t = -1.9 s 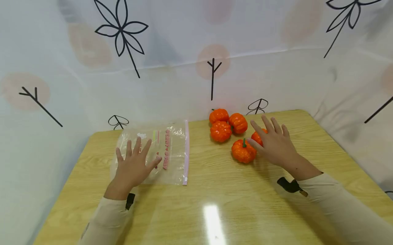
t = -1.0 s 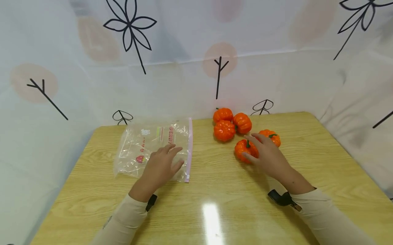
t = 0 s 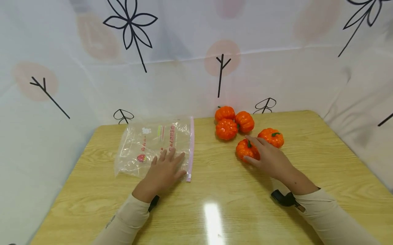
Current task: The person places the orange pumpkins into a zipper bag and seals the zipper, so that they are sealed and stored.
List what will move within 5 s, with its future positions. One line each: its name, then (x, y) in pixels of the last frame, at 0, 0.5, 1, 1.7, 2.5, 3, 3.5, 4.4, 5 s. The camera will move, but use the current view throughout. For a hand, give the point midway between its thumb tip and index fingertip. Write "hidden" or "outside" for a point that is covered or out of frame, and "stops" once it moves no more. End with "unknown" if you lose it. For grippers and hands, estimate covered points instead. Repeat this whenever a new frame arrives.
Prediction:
clear zipper bag with pink seal: (156, 148) (157, 147) (157, 147) (162, 152) (166, 160) (167, 162) (167, 162) (169, 159) (168, 158)
small orange pumpkin: (247, 151) (244, 152) (240, 154) (236, 159) (231, 165) hidden hidden hidden hidden
left hand: (190, 163) (191, 165) (191, 167) (196, 173) (200, 182) (204, 181) (206, 184) (202, 180) (199, 182)
right hand: (252, 148) (248, 149) (245, 151) (242, 159) (237, 165) unknown

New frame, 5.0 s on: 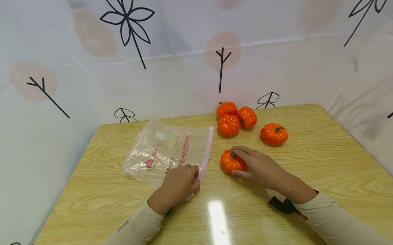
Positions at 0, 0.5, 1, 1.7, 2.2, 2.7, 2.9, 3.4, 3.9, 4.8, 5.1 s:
clear zipper bag with pink seal: (170, 156) (169, 155) (170, 156) (168, 158) (176, 151) (178, 158) (180, 159) stops
small orange pumpkin: hidden (232, 161) (217, 153) (215, 159) (215, 162) (220, 155) (219, 153) (214, 152) (210, 152) (207, 153) (205, 153)
left hand: (202, 180) (202, 179) (204, 178) (205, 173) (206, 170) (214, 174) (216, 173) (216, 171) (218, 172) stops

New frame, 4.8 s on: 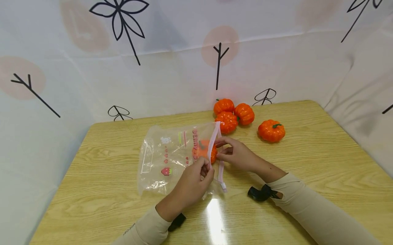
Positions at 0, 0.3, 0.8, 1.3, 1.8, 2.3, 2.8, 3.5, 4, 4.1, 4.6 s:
right hand: (221, 150) (220, 151) (219, 153) (218, 154) (223, 147) (244, 137) (259, 133) (272, 128) (274, 127) stops

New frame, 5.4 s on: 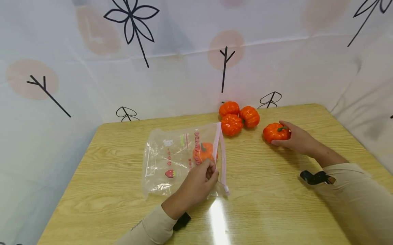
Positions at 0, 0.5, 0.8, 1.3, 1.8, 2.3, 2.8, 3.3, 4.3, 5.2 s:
small orange pumpkin: (276, 134) (271, 135) (267, 137) (259, 140) (249, 145) (239, 146) (231, 150) (229, 151) (229, 152) (225, 156)
right hand: (282, 131) (276, 133) (271, 135) (264, 139) (254, 144) (244, 145) (235, 149) (231, 151) (231, 151) (227, 156)

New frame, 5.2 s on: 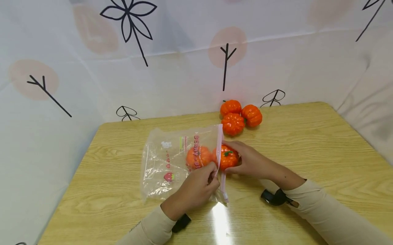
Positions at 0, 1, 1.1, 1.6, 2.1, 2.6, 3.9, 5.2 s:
small orange pumpkin: (226, 157) (222, 158) (221, 157) (221, 159) (220, 159) (219, 160) (217, 155) (213, 155)

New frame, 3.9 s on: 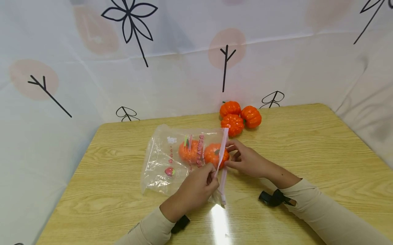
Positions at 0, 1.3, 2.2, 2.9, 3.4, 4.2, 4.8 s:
small orange pumpkin: (232, 125) (232, 125) (232, 125) (232, 127) (232, 127) (236, 130) (241, 135)
right hand: (230, 155) (229, 152) (244, 134) (234, 129) (232, 129) (238, 133) (241, 136)

